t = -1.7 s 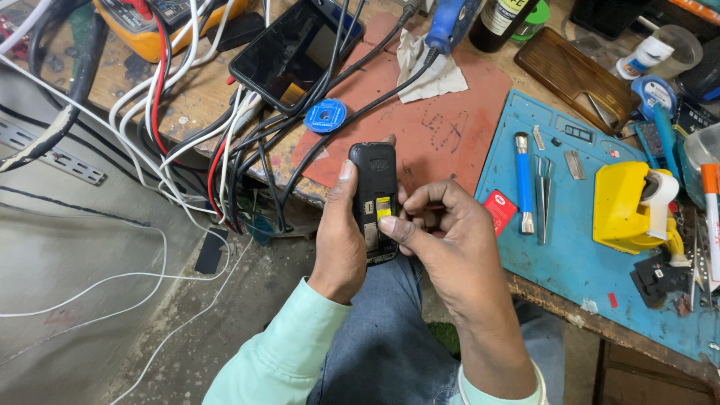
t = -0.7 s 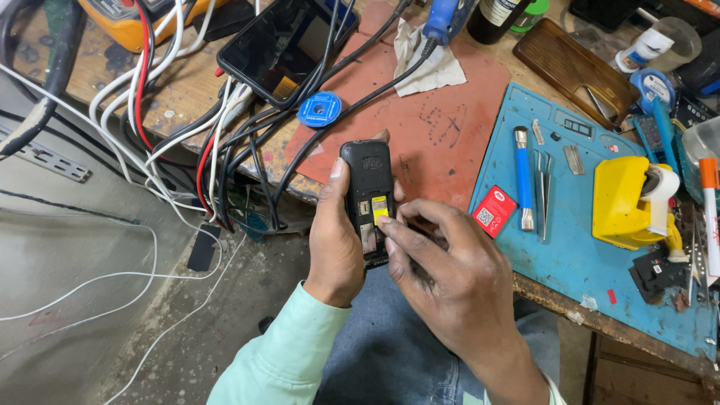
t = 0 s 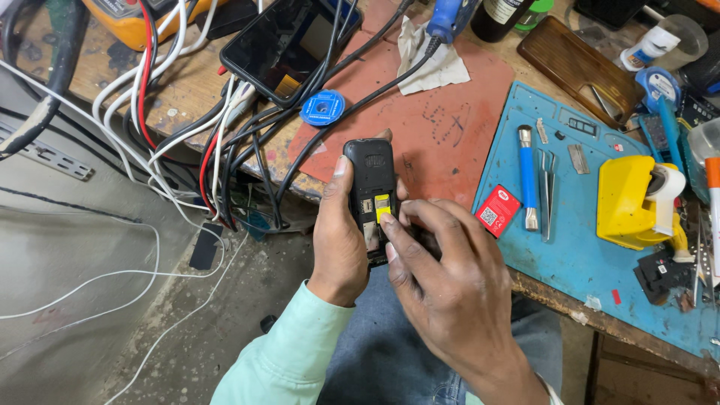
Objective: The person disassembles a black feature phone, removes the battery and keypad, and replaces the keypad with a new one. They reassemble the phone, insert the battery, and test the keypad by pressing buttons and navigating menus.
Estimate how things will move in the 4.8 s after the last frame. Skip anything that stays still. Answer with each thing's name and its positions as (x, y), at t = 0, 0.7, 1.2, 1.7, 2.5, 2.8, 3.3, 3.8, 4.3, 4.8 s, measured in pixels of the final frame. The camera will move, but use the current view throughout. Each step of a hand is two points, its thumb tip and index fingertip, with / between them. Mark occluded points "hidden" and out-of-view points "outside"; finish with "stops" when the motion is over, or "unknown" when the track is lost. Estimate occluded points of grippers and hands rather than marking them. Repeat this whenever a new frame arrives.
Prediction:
black feature phone: (372, 199) (376, 200) (384, 202) (386, 202) (409, 198) (406, 190) (389, 183) (370, 174) (382, 174) (394, 173)
red phone battery: (496, 210) (495, 210) (480, 203) (393, 216) hidden hidden hidden hidden hidden hidden
white keypad dome sheet: hidden hidden hidden hidden hidden hidden outside outside (629, 276) (514, 324)
left hand: (336, 166)/(390, 163) (338, 161)/(390, 134) (351, 161)/(407, 158) (358, 159)/(414, 155) (388, 178)/(401, 145) (414, 216)/(367, 139) (392, 214)/(386, 188) (371, 201)/(363, 175) (385, 202)/(378, 177) (397, 200)/(392, 172)
right hand: (393, 257)/(390, 219) (486, 221)/(503, 193) (513, 182)/(484, 193) (403, 202)/(402, 180) (401, 273)/(422, 218) (455, 224)/(465, 202) outside outside (653, 313)/(676, 314) (508, 342)/(512, 383)

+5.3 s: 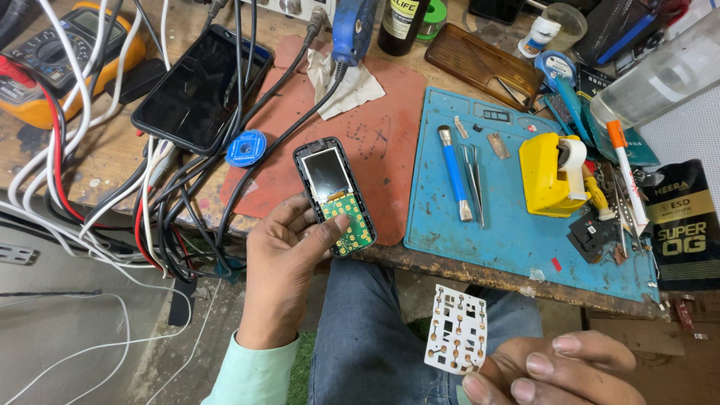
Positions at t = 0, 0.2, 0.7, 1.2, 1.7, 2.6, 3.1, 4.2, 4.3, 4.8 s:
black feature phone: (334, 197) (334, 197) (352, 196) (363, 199) stops
white keypad dome sheet: (457, 330) (456, 334) (364, 242) (370, 235) (366, 234) stops
left hand: (340, 221)/(335, 196) (340, 221)/(332, 198) (341, 220)/(352, 193) (341, 228)/(342, 176) (339, 241)/(322, 158) (349, 265)/(335, 164) (354, 263)/(336, 166) (351, 262)/(331, 165) (353, 264)/(332, 164) (352, 269)/(337, 164)
right hand: (470, 356)/(476, 385) (472, 358)/(498, 385) (393, 238)/(396, 226) (393, 223)/(393, 209) (389, 223)/(388, 208) (384, 224)/(385, 211) (380, 227)/(383, 213) (377, 228)/(382, 215) (379, 228)/(382, 215) (382, 226)/(384, 213)

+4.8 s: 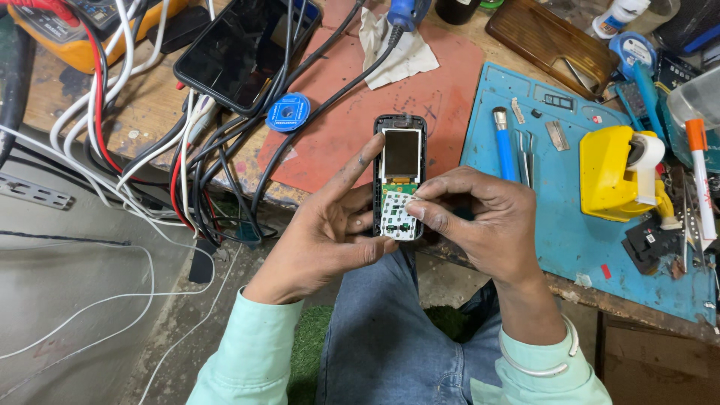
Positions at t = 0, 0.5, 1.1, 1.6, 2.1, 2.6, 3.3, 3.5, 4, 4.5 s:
left hand: (385, 251)/(380, 138) (388, 249)/(382, 139) (389, 247)/(380, 141) (386, 240)/(380, 140) stops

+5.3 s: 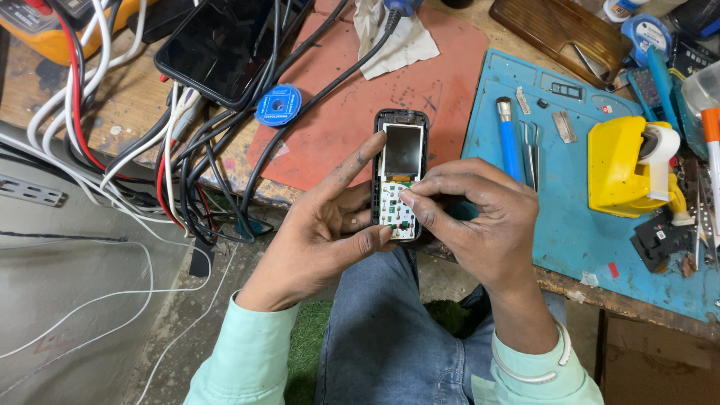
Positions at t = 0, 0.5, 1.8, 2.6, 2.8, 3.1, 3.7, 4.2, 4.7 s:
right hand: (411, 199)/(418, 186) (410, 198)/(420, 185) (415, 205)/(434, 188) (414, 207)/(435, 189) (414, 206)/(434, 188) (414, 205)/(441, 180) (431, 198)/(452, 156) (423, 202)/(442, 149) (421, 202)/(422, 170)

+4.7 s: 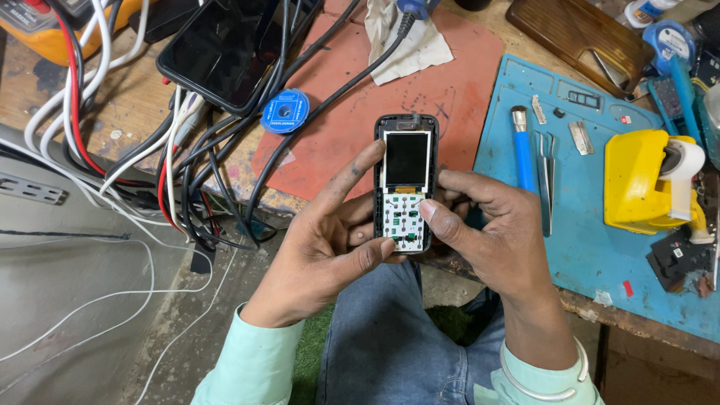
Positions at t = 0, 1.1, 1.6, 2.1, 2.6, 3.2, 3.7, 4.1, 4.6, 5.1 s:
black feature phone: (406, 185) (407, 181) (406, 181) (403, 183) (404, 186) (404, 185) (392, 174) (405, 170) (399, 168) (374, 181)
white keypad dome sheet: (403, 222) (405, 216) (405, 218) (402, 220) (403, 223) (404, 221) (403, 195) (395, 191) (376, 181) (369, 186)
white wiping cloth: (408, 45) (408, 45) (408, 45) (408, 45) (408, 45) (408, 45) (408, 45) (404, 40) (458, 98) (410, 152)
left hand: (389, 247)/(377, 146) (394, 227)/(382, 156) (397, 214)/(403, 187) (395, 215)/(402, 187) (395, 218)/(401, 189) (396, 216)/(403, 189) (407, 208)/(377, 143) (382, 210)/(373, 174) (394, 210)/(359, 139) (397, 211)/(362, 141)
right hand: (427, 211)/(430, 178) (424, 208)/(429, 174) (423, 210)/(427, 176) (420, 212)/(424, 179) (421, 217)/(426, 183) (423, 213)/(426, 181) (407, 51)/(420, 43) (415, 63)/(426, 53) (477, 93)/(492, 87) (405, 227)/(414, 149)

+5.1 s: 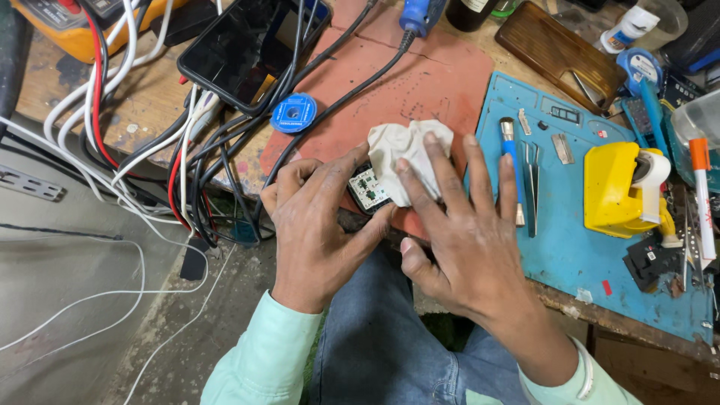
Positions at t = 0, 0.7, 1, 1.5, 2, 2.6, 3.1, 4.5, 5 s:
black feature phone: (374, 183) (397, 173) (408, 181) (413, 184) (413, 185) (401, 185) (405, 186) (411, 185) (411, 185)
white keypad dome sheet: (369, 188) (377, 185) (403, 205) (416, 208) (414, 205) (411, 205) (417, 208) stops
white wiping cloth: (409, 155) (457, 127) (449, 128) (457, 130) (466, 142) (458, 150) stops
teal phone back cover: (654, 111) (654, 111) (654, 111) (654, 111) (654, 111) (644, 108) (526, 144) (517, 153) (517, 153)
teal phone front housing with keypad: (637, 118) (637, 118) (637, 118) (637, 118) (637, 118) (637, 118) (637, 118) (585, 131) (571, 251)
left hand: (394, 213)/(363, 146) (397, 212)/(363, 150) (431, 248)/(382, 173) (415, 248)/(398, 163) (418, 245)/(399, 109) (421, 247)/(367, 128) (424, 246)/(366, 133) (431, 246)/(377, 128) (431, 246)/(376, 128)
right hand: (402, 227)/(411, 155) (446, 176)/(471, 133) (457, 170)/(467, 156) (462, 163)/(474, 158) (507, 176)/(523, 153) (650, 143)/(670, 137) (533, 173)/(550, 166) (582, 164)/(599, 156) (593, 271)/(596, 249)

